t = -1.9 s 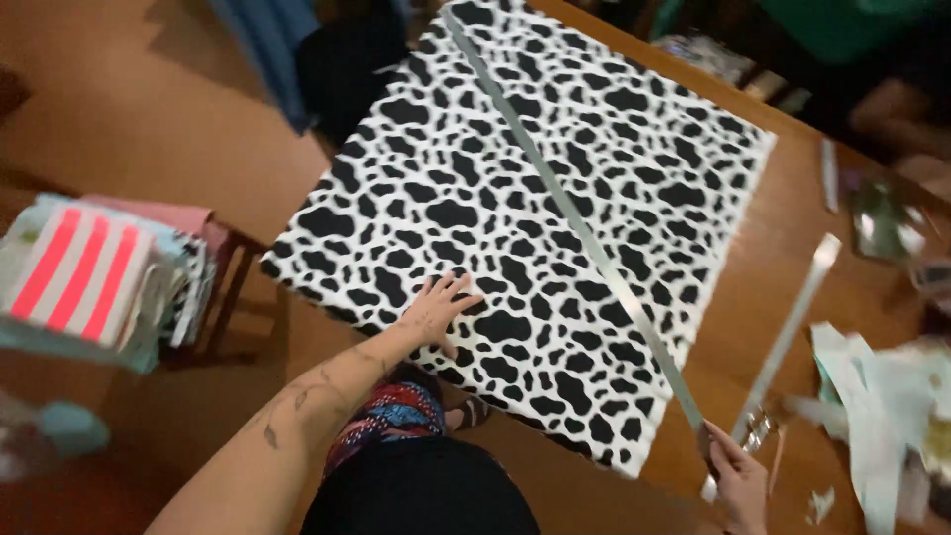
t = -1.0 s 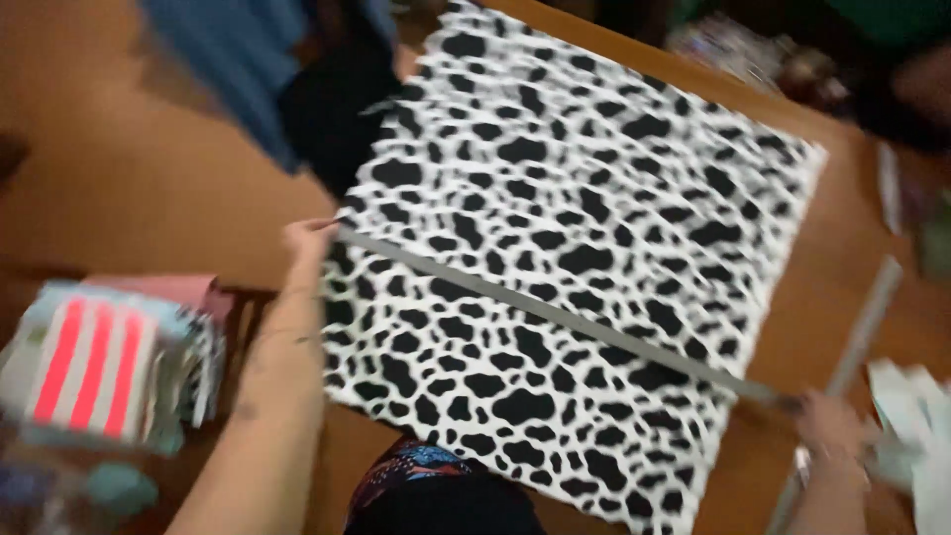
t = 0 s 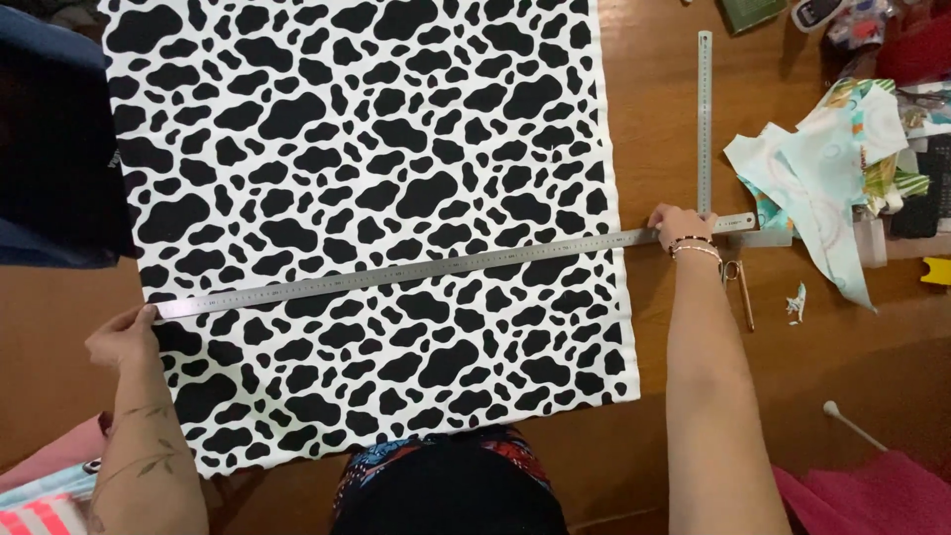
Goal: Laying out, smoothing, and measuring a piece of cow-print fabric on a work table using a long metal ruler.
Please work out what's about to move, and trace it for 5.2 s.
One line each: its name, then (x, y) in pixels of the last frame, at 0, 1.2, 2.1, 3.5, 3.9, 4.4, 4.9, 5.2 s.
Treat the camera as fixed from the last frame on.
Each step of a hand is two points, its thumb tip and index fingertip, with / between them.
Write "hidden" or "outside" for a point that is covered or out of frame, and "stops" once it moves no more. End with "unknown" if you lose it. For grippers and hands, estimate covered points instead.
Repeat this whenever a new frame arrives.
long metal ruler: (456, 265) (457, 264) (484, 264) (456, 265) stops
left hand: (154, 308)/(144, 306) (151, 309)/(146, 307) (145, 314)/(143, 314) (128, 336)/(124, 341) (160, 309)/(148, 313) stops
right hand: (668, 222)/(651, 230) (625, 228)/(642, 236) (631, 228)/(655, 237) (621, 231)/(641, 236) stops

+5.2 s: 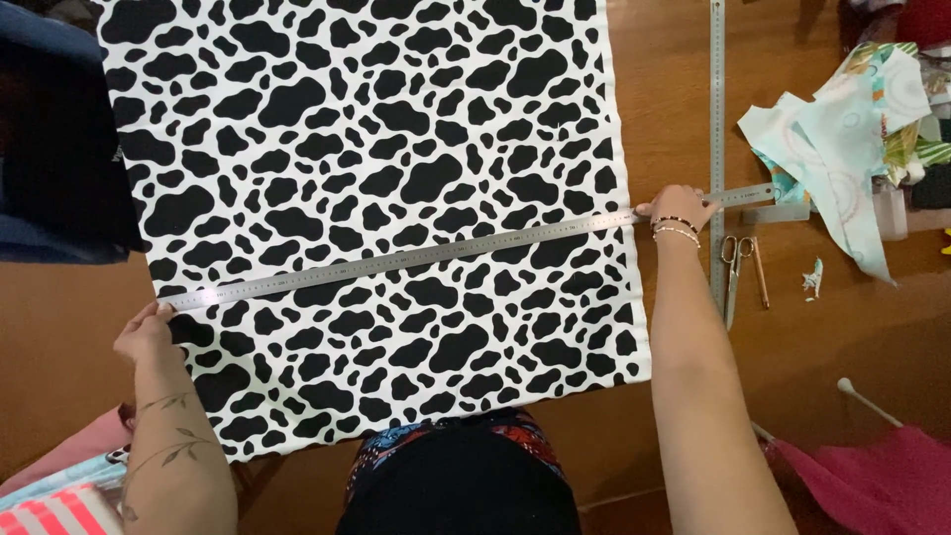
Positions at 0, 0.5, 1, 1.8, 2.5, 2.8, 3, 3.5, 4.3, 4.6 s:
long metal ruler: (468, 248) (469, 246) (470, 245) (467, 247) (465, 246) (465, 244) (466, 245) (472, 238) (439, 314) (487, 306)
left hand: (171, 307)/(161, 304) (171, 301)/(161, 301) (171, 299)/(162, 295) (171, 298)/(163, 302) (165, 291)/(164, 294) (171, 300)/(162, 300) (170, 302)/(159, 297) (182, 293)/(136, 302) (261, 289)/(214, 285) (355, 298)/(313, 277)
right hand: (633, 206)/(659, 210) (634, 207)/(660, 211) (634, 206)/(660, 210) (633, 206)/(665, 205) (632, 206)/(661, 208) (634, 204)/(660, 209) (633, 205)/(662, 206) (635, 196)/(657, 200) (459, 328)/(452, 306) (511, 337)/(509, 317)

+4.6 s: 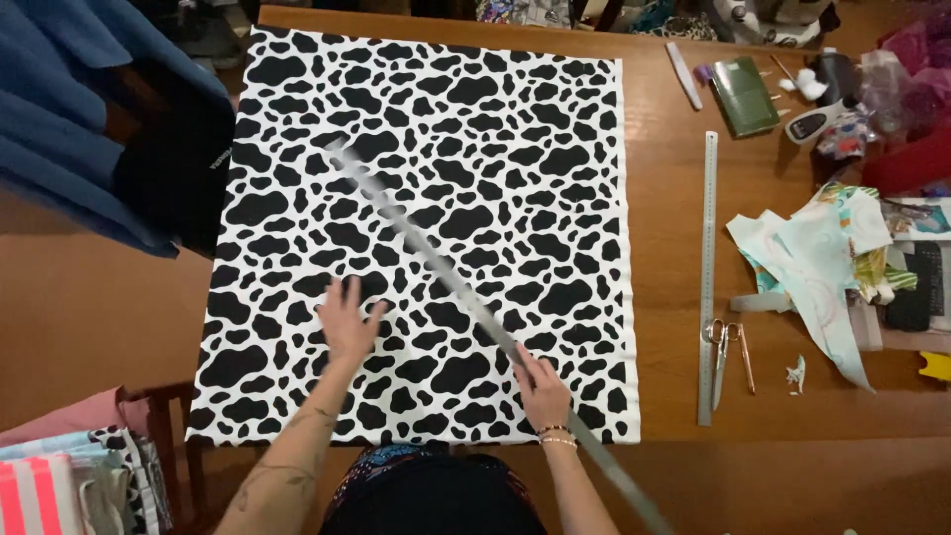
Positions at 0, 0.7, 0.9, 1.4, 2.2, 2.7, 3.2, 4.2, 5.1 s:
long metal ruler: (498, 334) (580, 244) (584, 239) (595, 234) (592, 239) (590, 236) (596, 247) (516, 259) (529, 175)
cow-print fabric: (423, 230) (423, 230) (423, 230) (423, 230) (423, 230) (423, 230) (427, 233) (442, 258) (449, 301)
left hand: (387, 302)/(358, 276) (438, 334)/(418, 295) (437, 334)/(417, 296) (438, 335)/(419, 297) (439, 336)/(417, 298) (439, 336)/(417, 297) (437, 339)/(414, 298) (456, 340)/(429, 274) (423, 306)/(399, 241)
right hand: (515, 367)/(516, 347) (568, 339)/(587, 324) (574, 332)/(591, 319) (581, 327)/(599, 311) (573, 343)/(595, 323) (576, 344)/(593, 331) (588, 340)/(600, 334) (522, 255)/(525, 259) (534, 160)/(538, 169)

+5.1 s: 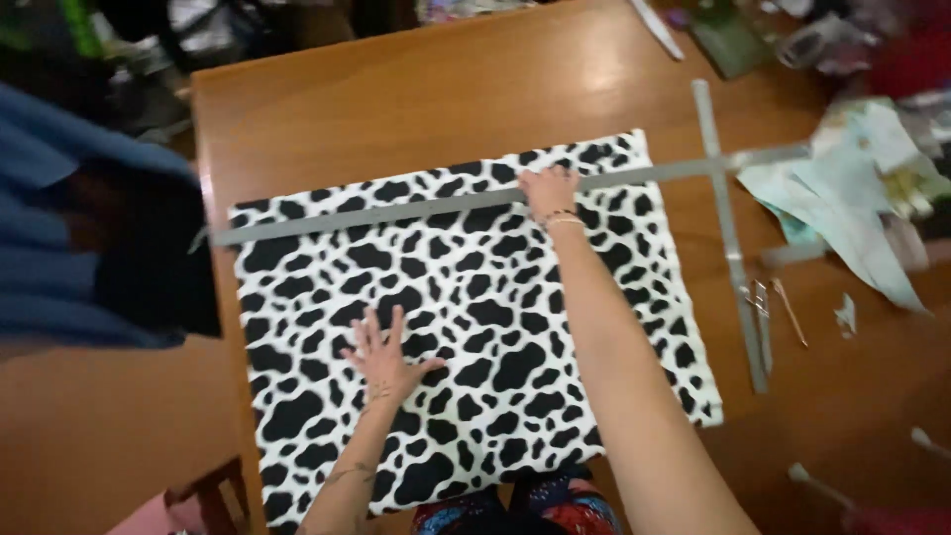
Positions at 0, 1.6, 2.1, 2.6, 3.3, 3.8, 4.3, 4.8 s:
long metal ruler: (517, 195) (494, 188) (425, 200) (414, 198) (426, 201) (368, 214) (410, 204) (456, 191)
cow-print fabric: (464, 339) (436, 334) stops
pencil: (791, 314) hidden (553, 187) (552, 177) (574, 174) (570, 174) (565, 175) hidden
left hand: (440, 366)/(399, 305) (290, 229)/(235, 231) (289, 219)/(241, 218) (286, 219)/(233, 219) (284, 219)/(230, 223) (283, 221)/(226, 224) (287, 220)/(221, 223) (317, 215)/(240, 219)

